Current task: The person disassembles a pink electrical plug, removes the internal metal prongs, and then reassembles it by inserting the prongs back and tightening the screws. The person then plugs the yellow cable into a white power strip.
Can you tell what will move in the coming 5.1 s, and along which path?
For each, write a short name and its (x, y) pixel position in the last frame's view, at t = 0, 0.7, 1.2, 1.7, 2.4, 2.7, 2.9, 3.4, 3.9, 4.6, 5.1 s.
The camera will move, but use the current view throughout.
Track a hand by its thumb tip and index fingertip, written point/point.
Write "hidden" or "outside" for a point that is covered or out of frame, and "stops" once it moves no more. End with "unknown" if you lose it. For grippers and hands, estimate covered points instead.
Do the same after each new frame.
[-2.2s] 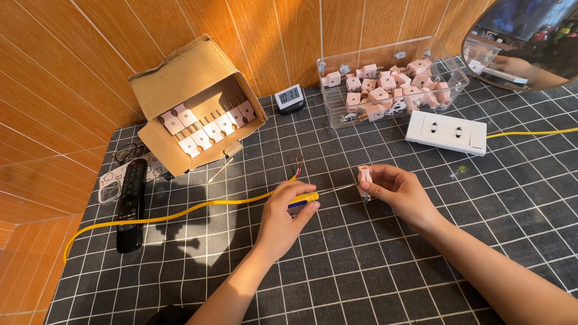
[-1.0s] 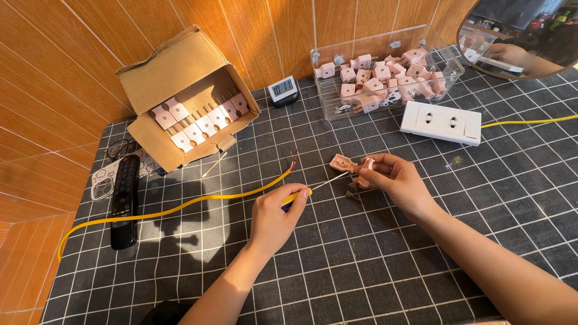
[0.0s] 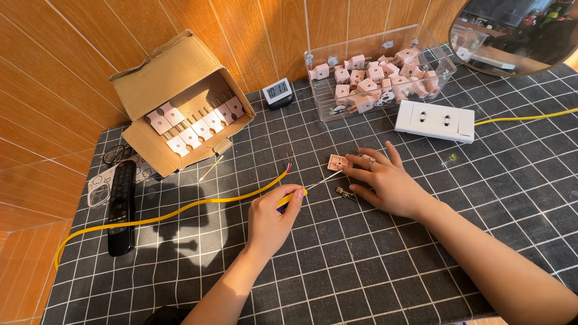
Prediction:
pink plug casing half: (338, 163) (358, 174) (358, 174) (355, 173) (373, 157) stops
pink plug casing half: (368, 159) (375, 160) (376, 159) (378, 154) (381, 146) stops
metal plug prong: (342, 191) (342, 191) (342, 191) (342, 191) (342, 191) (342, 191) (341, 192) (360, 180) (355, 172) stops
right hand: (352, 186)/(345, 174) (392, 165)/(378, 147) (396, 164)/(370, 154) (354, 183)/(347, 169) (376, 164)/(376, 142) (354, 200)/(352, 194) (352, 198)/(351, 193) (364, 186)/(361, 181) (358, 178)/(355, 174) (363, 168)/(358, 168) (358, 174)/(355, 174)

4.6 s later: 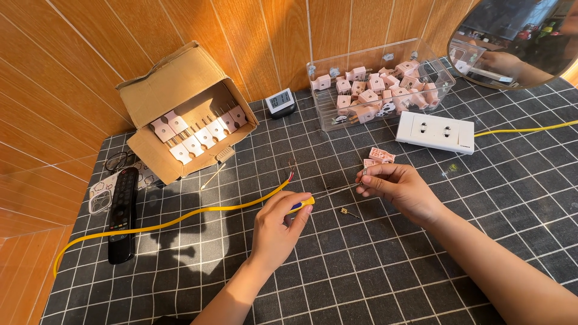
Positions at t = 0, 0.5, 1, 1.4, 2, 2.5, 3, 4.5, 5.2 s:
left hand: (309, 207)/(311, 196) (304, 205)/(313, 197) (300, 201)/(308, 199) (305, 202)/(312, 200) (311, 207)/(311, 193) (307, 205)/(311, 200) (309, 207)/(313, 204) (166, 210)/(153, 221) (122, 222)/(107, 229)
right hand: (364, 178)/(359, 177) (359, 183)/(356, 183) (360, 184)/(356, 182) (362, 183)/(358, 181) (362, 183)/(358, 181) (361, 181)/(358, 181) (361, 180)/(357, 181) (336, 213)/(338, 207) (338, 211)/(342, 208)

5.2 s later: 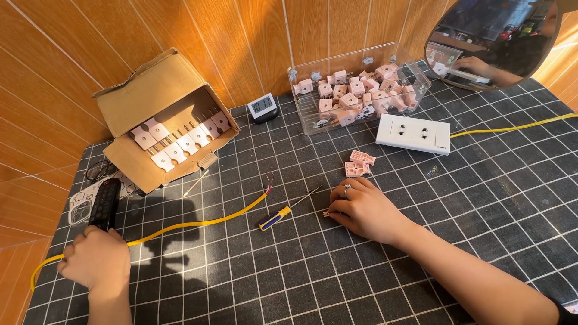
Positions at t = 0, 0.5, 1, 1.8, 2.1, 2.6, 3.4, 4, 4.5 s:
left hand: (108, 233)/(93, 241) (113, 229)/(97, 240) (111, 233)/(103, 240) (114, 231)/(100, 237) (115, 231)/(103, 231) (108, 237)/(114, 232) (112, 235)/(110, 228) (114, 234)/(105, 236) (115, 233)/(101, 229)

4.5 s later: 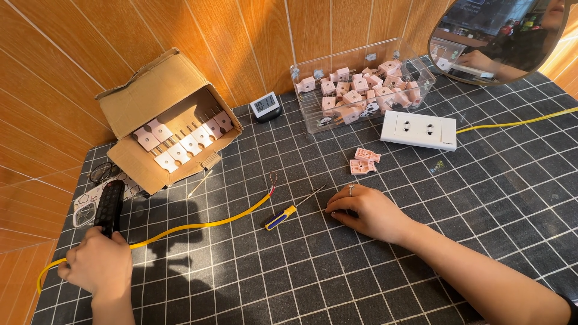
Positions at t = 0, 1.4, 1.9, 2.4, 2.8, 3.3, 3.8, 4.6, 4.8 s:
left hand: (114, 236)/(100, 233) (113, 237)/(101, 238) (113, 237)/(100, 238) (112, 237)/(102, 235) (113, 236)/(101, 237) (114, 236)/(100, 235) (114, 235)/(99, 231) (253, 227)/(252, 215) (286, 221)/(289, 205)
right hand: (335, 217)/(326, 212) (335, 205)/(329, 202) (336, 200)/(327, 196) (334, 205)/(324, 201) (334, 206)/(324, 202) (331, 210)/(322, 205) (330, 211)/(321, 206) (333, 192)/(328, 185) (337, 184)/(334, 180)

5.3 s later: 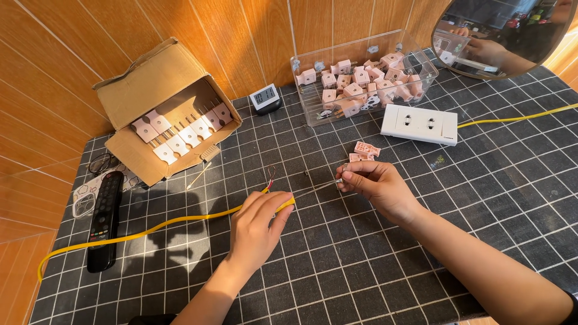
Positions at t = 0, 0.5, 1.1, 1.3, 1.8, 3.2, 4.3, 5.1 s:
left hand: (291, 207)/(293, 196) (283, 205)/(288, 197) (280, 204)/(289, 196) (285, 205)/(290, 198) (285, 209)/(292, 197) (293, 207)/(294, 189) (289, 207)/(288, 198) (263, 198)/(260, 189)

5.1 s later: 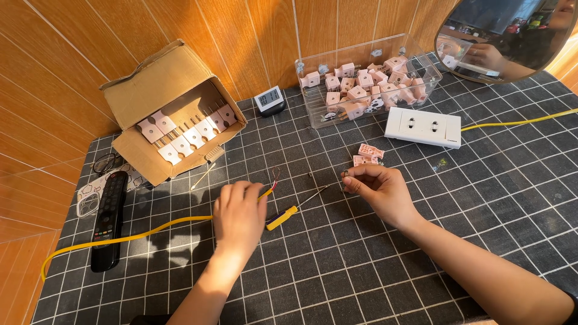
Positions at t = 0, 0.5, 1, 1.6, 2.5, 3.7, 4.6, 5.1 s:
metal plug prong: (345, 173) (345, 176) (344, 177) (339, 186) (338, 191) (346, 169) stops
metal plug prong: (345, 187) (345, 189) (341, 191) (340, 201) (339, 206) (345, 184) stops
yellow cable with stripped end: (154, 231) (154, 235) (175, 240) (181, 237) (181, 243) (183, 236) (194, 232) (191, 231)
left hand: (263, 198)/(260, 189) (256, 205)/(256, 199) (306, 223)/(314, 207) (307, 227)/(316, 216) (313, 236)/(322, 226) (293, 206)/(294, 200) (295, 209)/(293, 187) (295, 208)/(294, 195)
right hand: (345, 178)/(343, 174) (346, 181)/(343, 177) (346, 186)/(343, 181) (343, 194)/(336, 191) (341, 199)/(335, 200) (348, 176)/(344, 173) stops

